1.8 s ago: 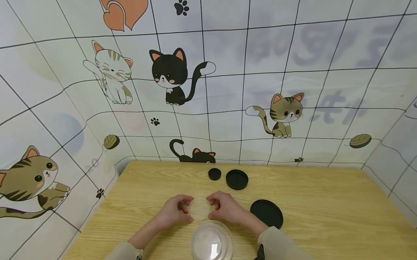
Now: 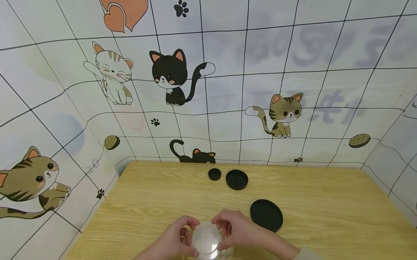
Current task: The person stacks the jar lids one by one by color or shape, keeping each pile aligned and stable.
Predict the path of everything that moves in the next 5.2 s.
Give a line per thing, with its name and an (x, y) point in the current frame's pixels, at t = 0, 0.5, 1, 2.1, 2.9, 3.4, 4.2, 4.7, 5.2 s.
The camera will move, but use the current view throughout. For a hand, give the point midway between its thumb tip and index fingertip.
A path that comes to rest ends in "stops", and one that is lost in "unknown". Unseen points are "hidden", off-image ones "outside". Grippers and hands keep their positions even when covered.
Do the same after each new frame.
left hand: (202, 239) (202, 242) (201, 243) (201, 241) (216, 202) (222, 190) (246, 201) (254, 210) (256, 214)
right hand: (217, 236) (216, 238) (215, 238) (216, 237) (234, 205) (251, 185) (275, 200) (282, 215) (279, 217)

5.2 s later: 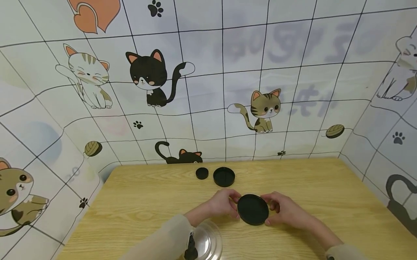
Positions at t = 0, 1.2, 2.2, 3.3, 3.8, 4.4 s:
large black lid: (253, 209) (254, 234) (251, 241) stops
left hand: (243, 209) (244, 232) (233, 214) (215, 174) (217, 180) (219, 179)
right hand: (264, 209) (267, 233) (266, 230) (241, 173) (238, 175) (236, 176)

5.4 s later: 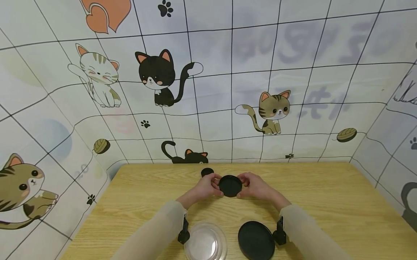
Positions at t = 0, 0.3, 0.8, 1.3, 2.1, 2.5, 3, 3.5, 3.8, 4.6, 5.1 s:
medium black lid: (230, 186) (231, 186) (237, 190) (246, 207) (256, 234) (256, 237) (256, 239) stops
left hand: (225, 187) (226, 188) (231, 192) (238, 209) (247, 234) (249, 237) (249, 238) (247, 231) (241, 219) (212, 176) (203, 173)
right hand: (239, 187) (241, 187) (247, 192) (256, 209) (266, 234) (266, 237) (265, 239) (264, 239) (262, 226) (235, 169) (223, 171)

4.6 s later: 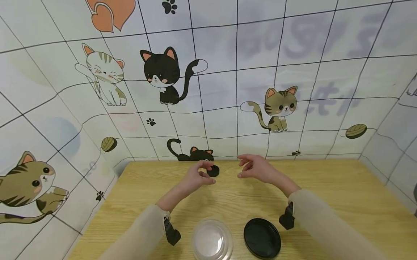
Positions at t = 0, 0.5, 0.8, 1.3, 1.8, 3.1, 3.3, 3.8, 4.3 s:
small black lid: (213, 170) (213, 170) (213, 170) (212, 170) (214, 172) (225, 173) (231, 178) (240, 192) (249, 209)
left hand: (217, 174) (209, 171) (208, 171) (211, 173) (212, 173) (224, 175) (229, 179) (237, 194) (245, 209)
right hand: (240, 167) (228, 168) (223, 171) (220, 172) (220, 173) (231, 176) (238, 180) (247, 195) (255, 211)

